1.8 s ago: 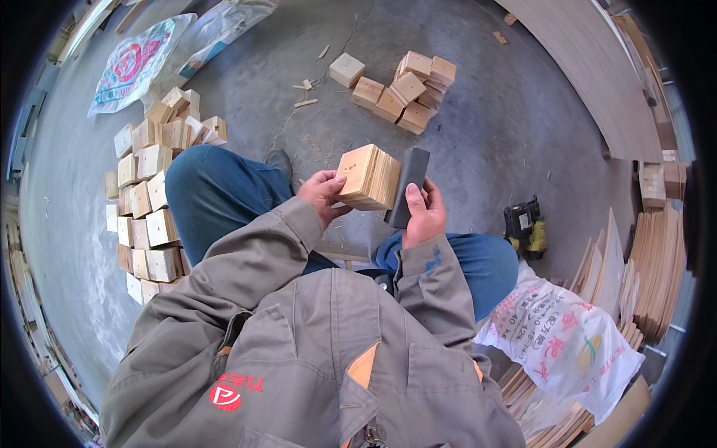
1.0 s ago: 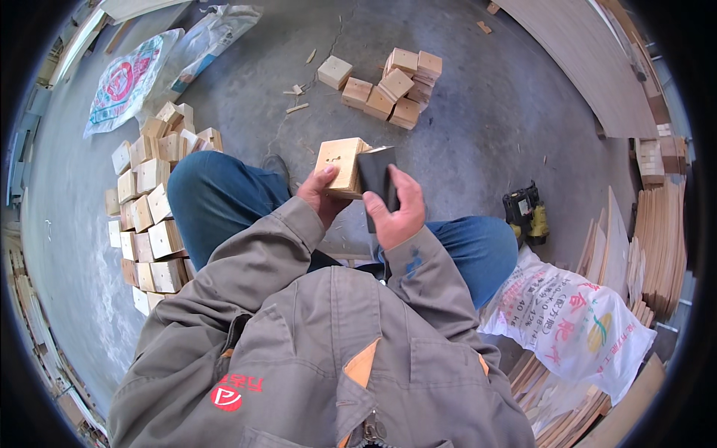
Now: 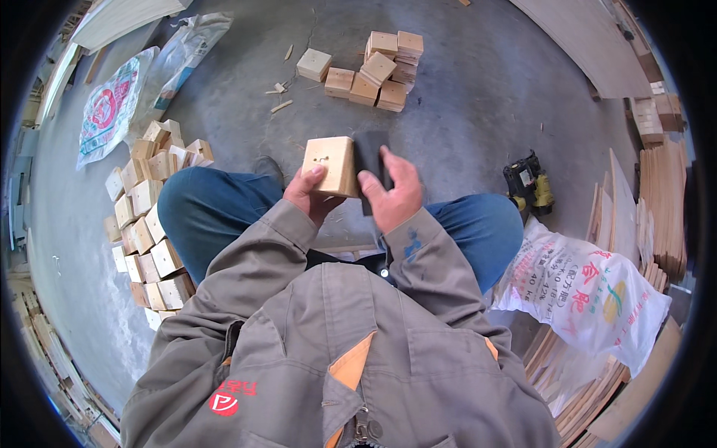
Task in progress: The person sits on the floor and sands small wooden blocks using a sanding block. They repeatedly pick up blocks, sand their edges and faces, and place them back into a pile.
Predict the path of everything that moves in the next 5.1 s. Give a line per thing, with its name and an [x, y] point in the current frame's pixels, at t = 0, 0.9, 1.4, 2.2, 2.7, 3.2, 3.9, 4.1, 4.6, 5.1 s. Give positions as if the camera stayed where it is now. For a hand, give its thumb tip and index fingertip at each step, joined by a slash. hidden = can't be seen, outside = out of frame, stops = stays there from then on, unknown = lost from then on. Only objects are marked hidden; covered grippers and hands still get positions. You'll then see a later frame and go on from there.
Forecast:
dark grey sanding block: [372, 168] [339, 168] [333, 164] [398, 167] [374, 164] [357, 172] [362, 175] [378, 171] [383, 172] [377, 181]
layered plywood block: [330, 167] [328, 152] [340, 151] [344, 171] [330, 172] [313, 173] [322, 180] [328, 177] [334, 181] [335, 186]
left hand: [317, 167]/[327, 158] [307, 165]/[329, 157] [309, 167]/[329, 159] [313, 167]/[342, 155] [309, 170]/[327, 155] [302, 163]/[315, 159] [308, 175]/[321, 165] [313, 174]/[324, 163] [319, 178]/[329, 155] [331, 188]/[322, 148]
right hand: [362, 179]/[383, 150] [334, 200]/[350, 159] [329, 194]/[344, 153] [393, 160]/[405, 151] [377, 169]/[384, 142] [358, 179]/[363, 154] [361, 174]/[366, 159] [377, 168]/[383, 153] [379, 168]/[389, 154] [374, 177]/[385, 165]

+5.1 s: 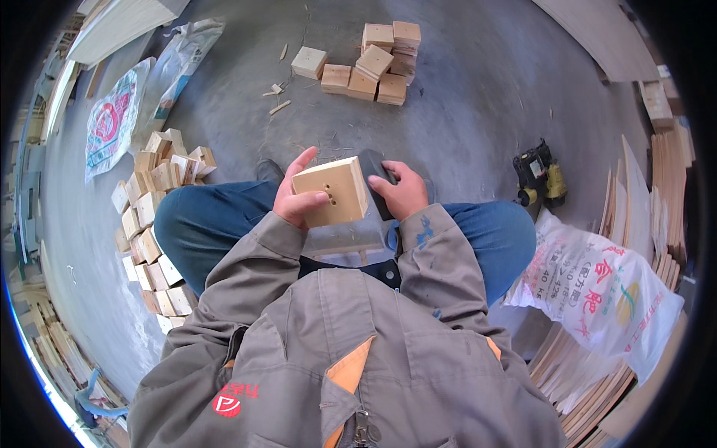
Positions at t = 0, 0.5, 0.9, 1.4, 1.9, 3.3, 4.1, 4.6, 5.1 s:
dark grey sanding block: [376, 183] [380, 173] [349, 181] [350, 185] [397, 161] [390, 176] [386, 187] [366, 190] [360, 190]
layered plywood block: [330, 192] [333, 196] [324, 199] [328, 202] [273, 168] [230, 340] stops
left hand: [323, 196]/[317, 152] [343, 220]/[312, 153] [346, 220]/[316, 155] [352, 220]/[320, 153] [294, 178]/[253, 134] [227, 342]/[229, 340] [225, 336]/[233, 327] [207, 347]/[214, 341] [154, 338]/[154, 338]
right hand: [372, 179]/[385, 164] [379, 173]/[387, 155] [350, 196]/[356, 166] [354, 195]/[361, 170] [396, 160]/[405, 143] [387, 177]/[397, 156] [383, 193]/[394, 170] [366, 195]/[380, 167] [361, 201]/[373, 168]

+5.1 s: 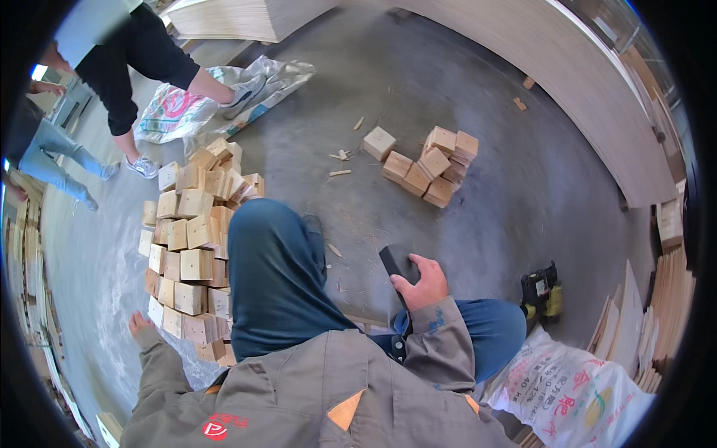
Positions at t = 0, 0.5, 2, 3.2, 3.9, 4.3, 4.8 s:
dark grey sanding block: [398, 270] [397, 267] [394, 281] [423, 263] [415, 261] [410, 262] [405, 266]
layered plywood block: [434, 162] [434, 162] [422, 175] [390, 248] [387, 236] [376, 227] [367, 227]
left hand: [134, 312]/[133, 311] [278, 146]/[276, 127] [413, 175]/[403, 173] [364, 251]/[372, 226] [364, 233]/[374, 214] [348, 226]/[363, 217] [351, 221]/[361, 220]
right hand: [396, 279]/[414, 256] [392, 283]/[408, 262] [388, 301]/[400, 277] [434, 262]/[430, 253] [418, 264]/[427, 246] [410, 264]/[421, 246] [399, 269]/[420, 253]

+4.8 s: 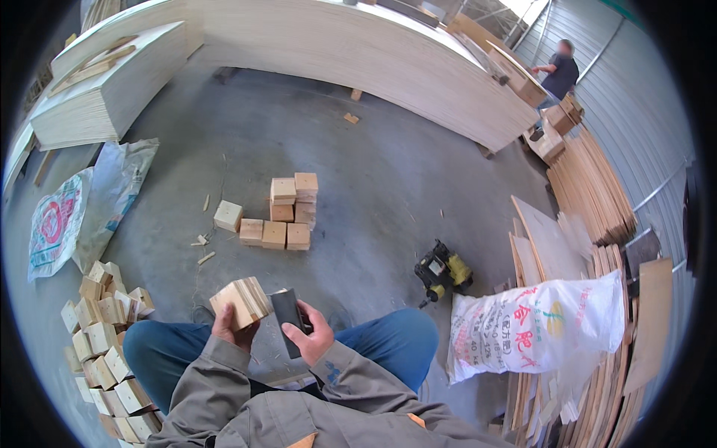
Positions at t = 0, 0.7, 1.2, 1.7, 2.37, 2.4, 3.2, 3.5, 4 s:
dark grey sanding block: [288, 321] [262, 322] [255, 321] [263, 330] [264, 310] [272, 297] [258, 317] [292, 292] [269, 301]
layered plywood block: [241, 304] [232, 299] [232, 295] [243, 301] [241, 298] [247, 305] [245, 298] [260, 309] [247, 309]
left hand: [225, 304]/[235, 298] [222, 310]/[231, 297] [222, 301]/[248, 295] [231, 304]/[252, 301] [237, 303]/[250, 299] [239, 304]/[252, 300] [238, 303]/[256, 297] [245, 308]/[258, 303] [239, 306]/[254, 298]
right hand: [284, 328]/[296, 304] [259, 342]/[273, 310] [253, 345]/[260, 313] [264, 348]/[268, 319] [267, 328]/[271, 298] [268, 320]/[273, 290] [263, 341]/[265, 309] [290, 303]/[298, 277] [271, 326]/[273, 296]

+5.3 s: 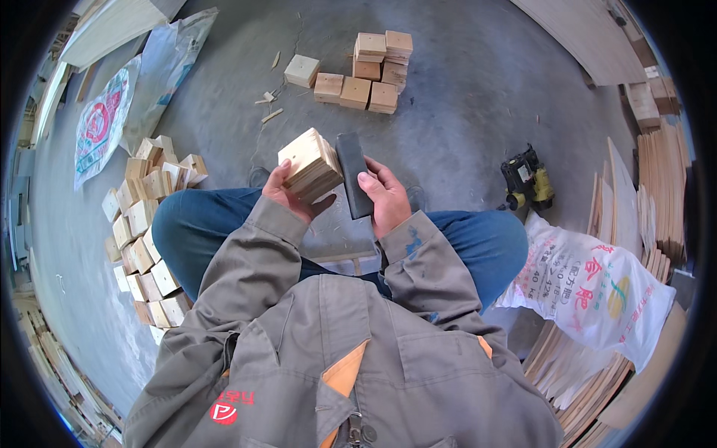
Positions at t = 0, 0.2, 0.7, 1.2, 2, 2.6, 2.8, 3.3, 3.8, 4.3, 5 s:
dark grey sanding block: [354, 175] [356, 173] [345, 174] [349, 179] [356, 162] [364, 166] [358, 169] [359, 173] [356, 170] [350, 171] [395, 148]
layered plywood block: [310, 165] [311, 165] [300, 165] [307, 167] [319, 172] [328, 176] [324, 173] [323, 172] [322, 173] [314, 170] [335, 181]
left hand: [287, 159]/[307, 156] [288, 159]/[305, 158] [274, 156]/[300, 156] [285, 160]/[306, 157] [297, 171]/[321, 164] [310, 180]/[328, 168] [304, 178]/[321, 163] [306, 175]/[320, 161] [306, 177]/[322, 166] [299, 174]/[319, 164] [310, 184]/[338, 170]
right hand: [362, 176]/[358, 159] [364, 172]/[363, 157] [347, 201]/[354, 167] [349, 198]/[361, 163] [356, 172]/[368, 148] [365, 169]/[376, 151] [363, 173]/[370, 155] [362, 176]/[368, 157] [361, 176]/[369, 155] [352, 186]/[362, 159] [399, 146]/[402, 131]

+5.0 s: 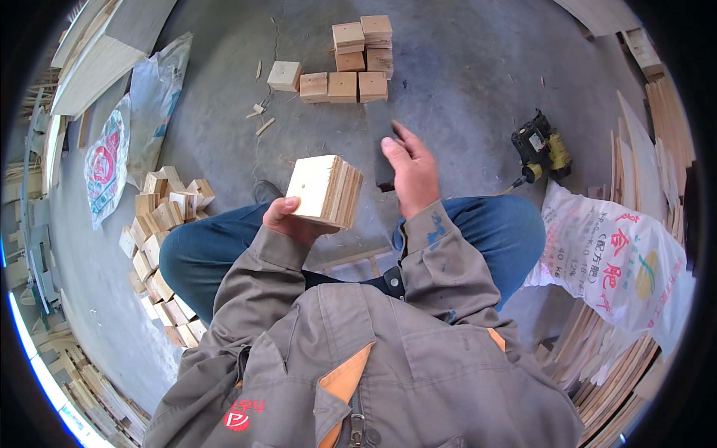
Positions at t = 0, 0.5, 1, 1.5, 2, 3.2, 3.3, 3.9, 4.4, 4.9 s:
dark grey sanding block: [382, 144] [353, 166] [344, 177] [354, 178] [348, 186] [345, 180] [354, 170] [356, 164] [359, 171] [359, 172]
layered plywood block: [324, 192] [313, 186] [309, 193] [308, 190] [305, 188] [301, 186] [304, 186] [304, 186] [309, 188] [310, 190]
left hand: [294, 202]/[327, 177] [272, 177]/[302, 170] [286, 179]/[310, 172] [288, 184]/[305, 173] [281, 185]/[294, 173] [271, 178]/[293, 169] [273, 178]/[295, 169] [274, 179]/[298, 171] [278, 178]/[305, 169] [281, 178]/[311, 171]
right hand: [384, 142]/[387, 124] [359, 164]/[352, 146] [349, 172]/[342, 156] [357, 176]/[356, 156] [350, 184]/[348, 169] [345, 187]/[353, 159] [351, 179]/[360, 152] [354, 175]/[364, 145] [362, 173]/[367, 152] [361, 181]/[366, 153]

